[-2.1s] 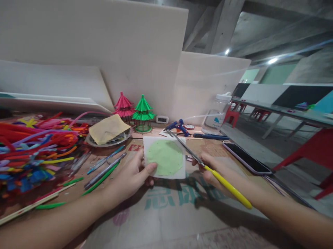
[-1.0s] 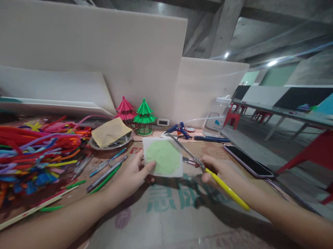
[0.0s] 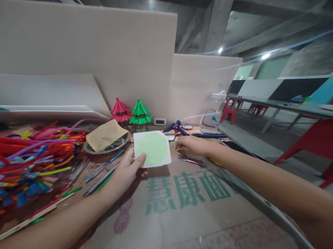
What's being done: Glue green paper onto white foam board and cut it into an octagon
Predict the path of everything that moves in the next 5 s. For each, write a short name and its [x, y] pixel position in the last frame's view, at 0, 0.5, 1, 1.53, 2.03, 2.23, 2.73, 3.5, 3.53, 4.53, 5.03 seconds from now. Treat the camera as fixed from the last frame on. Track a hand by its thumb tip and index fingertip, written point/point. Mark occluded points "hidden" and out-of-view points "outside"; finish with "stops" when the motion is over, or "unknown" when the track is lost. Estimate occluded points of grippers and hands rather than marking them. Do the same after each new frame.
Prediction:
white foam board with green paper: [152, 149] [154, 150] [158, 158] [157, 158] [155, 158] [159, 162] [153, 154] [156, 157] [156, 158] [158, 159] [161, 161]
scissors with yellow and red handles: [209, 156] [209, 156] [209, 156] [209, 156] [205, 150] [206, 149] [202, 143] [191, 165] [191, 166] [191, 167] [193, 168]
left hand: [149, 153]/[146, 153] [151, 154]/[148, 154] [154, 159]/[149, 161] [149, 155]/[149, 155] [148, 154]/[144, 157] [156, 162]/[150, 155] [148, 154]/[148, 148] [149, 157]/[150, 148] [149, 157]/[150, 148] [151, 158]/[152, 154] [151, 163]/[153, 156]
right hand: [181, 149]/[178, 151] [254, 152]/[263, 169] [194, 160]/[190, 155] [190, 162]/[189, 157] [210, 152]/[201, 147] [213, 154]/[203, 145] [201, 150]/[199, 142] [190, 170]/[191, 165] [190, 170]/[191, 165] [188, 171]/[194, 168] [194, 176]/[196, 172]

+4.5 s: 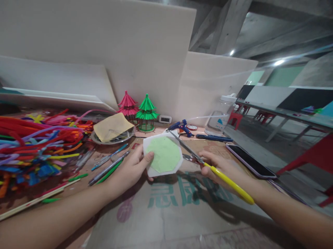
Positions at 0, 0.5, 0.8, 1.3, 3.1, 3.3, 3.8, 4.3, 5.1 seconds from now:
white foam board with green paper: [163, 155] [166, 157] [166, 158] [166, 157] [150, 140] [150, 140] [154, 140] [163, 160] [160, 151]
scissors with yellow and red handles: [203, 164] [204, 165] [205, 165] [205, 165] [211, 153] stops
left hand: [157, 153]/[157, 149] [157, 158]/[158, 151] [157, 158]/[158, 153] [158, 157]/[159, 152] [146, 145]/[144, 145] [147, 144]/[145, 144] [149, 145]/[148, 145] [156, 154]/[155, 153] [157, 150]/[157, 148]
right hand: [194, 169]/[199, 168] [198, 174]/[200, 171] [196, 173]/[201, 172] [195, 172]/[200, 172] [207, 152]/[203, 149] [190, 150]/[183, 145] [183, 151]/[178, 151] unknown

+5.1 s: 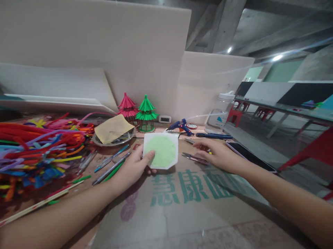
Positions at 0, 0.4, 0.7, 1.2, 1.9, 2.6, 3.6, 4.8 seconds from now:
white foam board with green paper: [161, 151] [159, 149] [159, 148] [157, 146] [168, 154] [164, 149] [165, 150] [169, 155]
scissors with yellow and red handles: [208, 149] [209, 151] [209, 148] [204, 153] [204, 159] [202, 158] [204, 158] [204, 161]
left hand: [158, 150]/[157, 148] [157, 149]/[154, 148] [160, 154]/[153, 149] [155, 152]/[151, 144] [159, 156]/[158, 167] [154, 150]/[156, 160] [156, 151]/[157, 160] [157, 156]/[156, 168]
right hand: [198, 150]/[193, 147] [219, 158]/[205, 147] [211, 152]/[209, 148] [198, 160]/[201, 154] [200, 162]/[198, 163] [199, 163]/[196, 161] [196, 162]/[196, 163] [193, 166]/[203, 167]

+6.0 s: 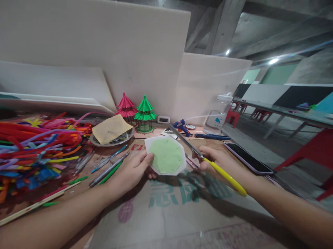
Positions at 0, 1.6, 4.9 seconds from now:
white foam board with green paper: [166, 156] [161, 149] [160, 150]
scissors with yellow and red handles: [204, 159] [204, 150] [206, 150]
left hand: [154, 154]/[155, 164] [156, 153]/[152, 154] [158, 154]/[152, 148]

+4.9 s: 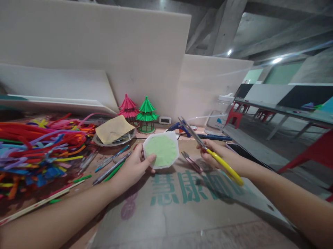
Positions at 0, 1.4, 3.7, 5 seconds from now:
scissors with yellow and red handles: [207, 150] hidden [202, 160] [201, 161]

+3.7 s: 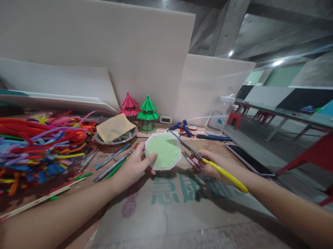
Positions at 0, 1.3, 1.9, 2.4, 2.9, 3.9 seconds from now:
white foam board with green paper: [163, 151] [163, 151] [167, 157] [167, 157] [167, 157] [147, 139]
scissors with yellow and red handles: [203, 160] [203, 161] [203, 163] [203, 163] [203, 163] [202, 151]
left hand: [161, 152]/[157, 146] [161, 152]/[158, 147] [162, 158]/[159, 154] [162, 158]/[160, 151] [162, 158]/[160, 151] [145, 143]/[144, 135]
right hand: [198, 167]/[194, 164] [195, 166]/[196, 167] [196, 169]/[197, 168] [194, 170]/[198, 169] [194, 170]/[200, 170] [197, 149]/[193, 148]

